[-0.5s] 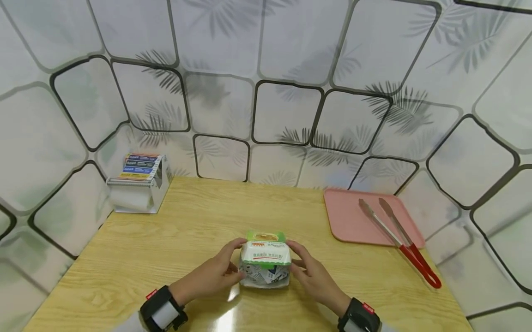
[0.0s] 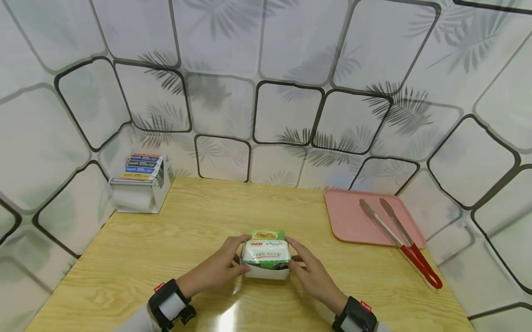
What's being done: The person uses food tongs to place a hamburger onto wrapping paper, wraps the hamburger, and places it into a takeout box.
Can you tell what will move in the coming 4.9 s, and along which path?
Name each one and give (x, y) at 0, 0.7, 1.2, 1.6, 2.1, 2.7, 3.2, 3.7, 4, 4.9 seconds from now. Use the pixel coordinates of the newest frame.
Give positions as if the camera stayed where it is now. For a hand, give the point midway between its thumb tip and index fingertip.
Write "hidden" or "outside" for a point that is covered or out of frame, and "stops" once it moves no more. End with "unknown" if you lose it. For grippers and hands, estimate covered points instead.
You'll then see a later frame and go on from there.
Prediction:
green and white takeout box: (266, 255) (264, 248) (265, 247) (263, 246) (264, 245) stops
left hand: (251, 250) (249, 238) (249, 232) (249, 231) (249, 231) (249, 231) (250, 230) (253, 234) stops
right hand: (286, 248) (281, 242) (280, 238) (280, 238) (280, 238) (280, 239) (280, 237) (275, 235) (275, 233) (271, 235)

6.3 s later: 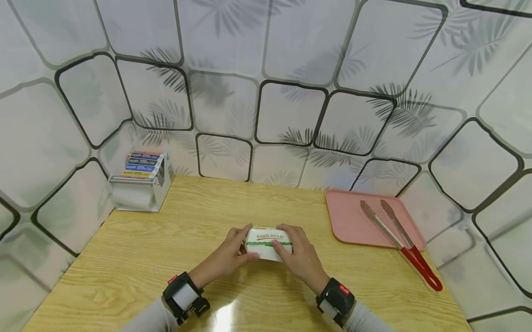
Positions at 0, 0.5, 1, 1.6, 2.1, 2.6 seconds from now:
green and white takeout box: (269, 243) (269, 243) (268, 243) (267, 255) stops
left hand: (256, 238) (254, 236) (254, 236) (256, 265) (258, 251) (259, 251)
right hand: (273, 234) (273, 235) (275, 237) (277, 254) (277, 256) (278, 252)

